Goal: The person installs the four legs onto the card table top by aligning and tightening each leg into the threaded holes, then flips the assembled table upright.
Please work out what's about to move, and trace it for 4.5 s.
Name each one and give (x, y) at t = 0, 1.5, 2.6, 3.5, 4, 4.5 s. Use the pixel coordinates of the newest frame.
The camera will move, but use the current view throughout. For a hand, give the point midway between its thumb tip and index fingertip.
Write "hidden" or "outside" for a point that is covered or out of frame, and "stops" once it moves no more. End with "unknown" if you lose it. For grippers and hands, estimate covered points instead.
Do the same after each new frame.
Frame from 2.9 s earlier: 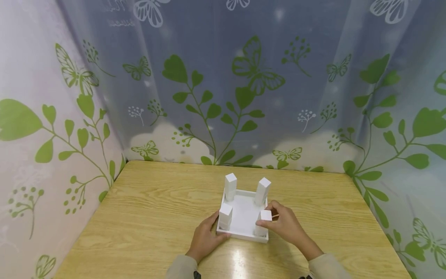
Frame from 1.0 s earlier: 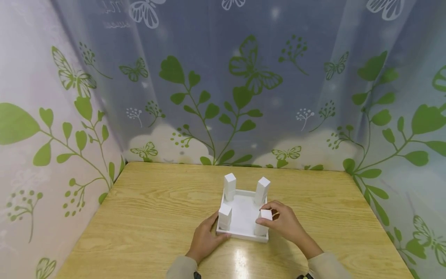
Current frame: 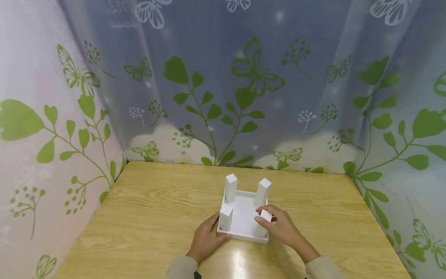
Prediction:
right hand: (254, 210) (257, 210) (257, 210) (257, 211) (259, 211) (264, 212)

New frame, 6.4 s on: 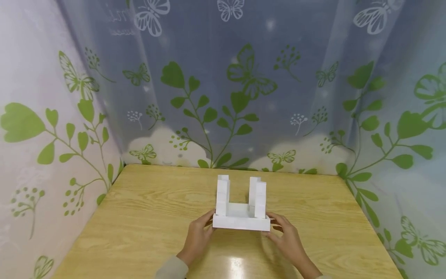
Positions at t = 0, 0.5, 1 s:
small white table: (241, 214) (244, 208) (245, 205)
white square table leg: (260, 200) (260, 177) hidden
left hand: (219, 212) (223, 201) (221, 198)
right hand: (263, 218) (268, 202) (268, 197)

